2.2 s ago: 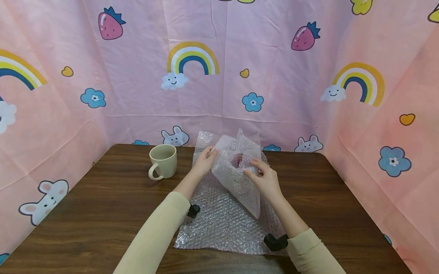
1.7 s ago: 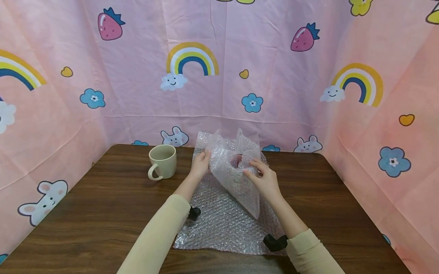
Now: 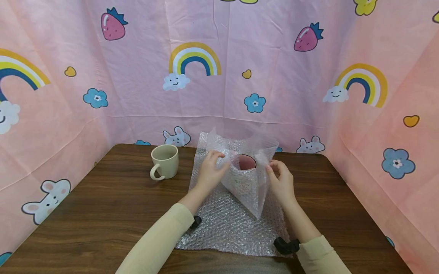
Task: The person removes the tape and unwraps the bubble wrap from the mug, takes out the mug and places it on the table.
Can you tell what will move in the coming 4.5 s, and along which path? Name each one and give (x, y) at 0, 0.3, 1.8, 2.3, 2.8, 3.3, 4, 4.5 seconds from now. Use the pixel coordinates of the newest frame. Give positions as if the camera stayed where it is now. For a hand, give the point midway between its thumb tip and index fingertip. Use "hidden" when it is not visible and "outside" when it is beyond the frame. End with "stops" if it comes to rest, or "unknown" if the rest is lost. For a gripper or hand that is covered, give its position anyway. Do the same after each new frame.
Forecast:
left hand: (221, 160) (226, 162) (229, 167) (225, 168) (220, 170) (211, 174) (212, 158) (205, 159)
right hand: (260, 166) (266, 167) (270, 190) (269, 194) stops

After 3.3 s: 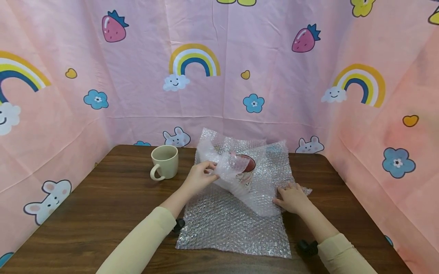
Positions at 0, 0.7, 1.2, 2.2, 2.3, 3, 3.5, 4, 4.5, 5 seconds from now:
clear bubble wrap sheet: (246, 183) (244, 183) (241, 186) (235, 188) (235, 189) (233, 190) stops
left hand: (211, 173) (211, 158) (205, 159) (194, 185) (194, 188) (195, 201) unknown

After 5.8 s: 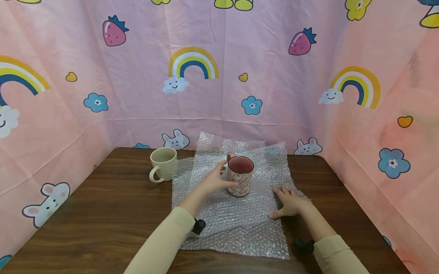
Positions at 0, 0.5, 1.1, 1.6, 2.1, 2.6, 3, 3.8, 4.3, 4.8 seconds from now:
pink patterned mug: (240, 176) (240, 176) (240, 176) (240, 176) (240, 176) (241, 177) (242, 175) (238, 173) (232, 172) (221, 170)
left hand: (226, 171) (229, 171) (232, 171) (233, 171) (232, 172) (234, 173) (235, 172) (231, 169) (225, 168) (214, 168)

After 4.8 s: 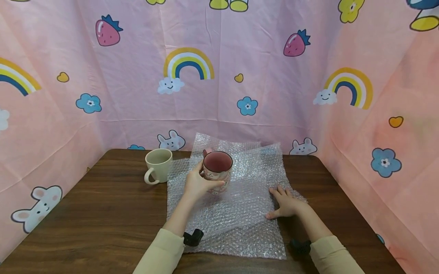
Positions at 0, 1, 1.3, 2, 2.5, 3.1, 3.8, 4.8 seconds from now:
pink patterned mug: (217, 170) (187, 162) (180, 159) (153, 157) (131, 160) (116, 165) (116, 171) (117, 179)
left hand: (210, 169) (181, 160) (174, 158) (147, 154) (124, 155) (111, 160) (108, 166) (110, 175)

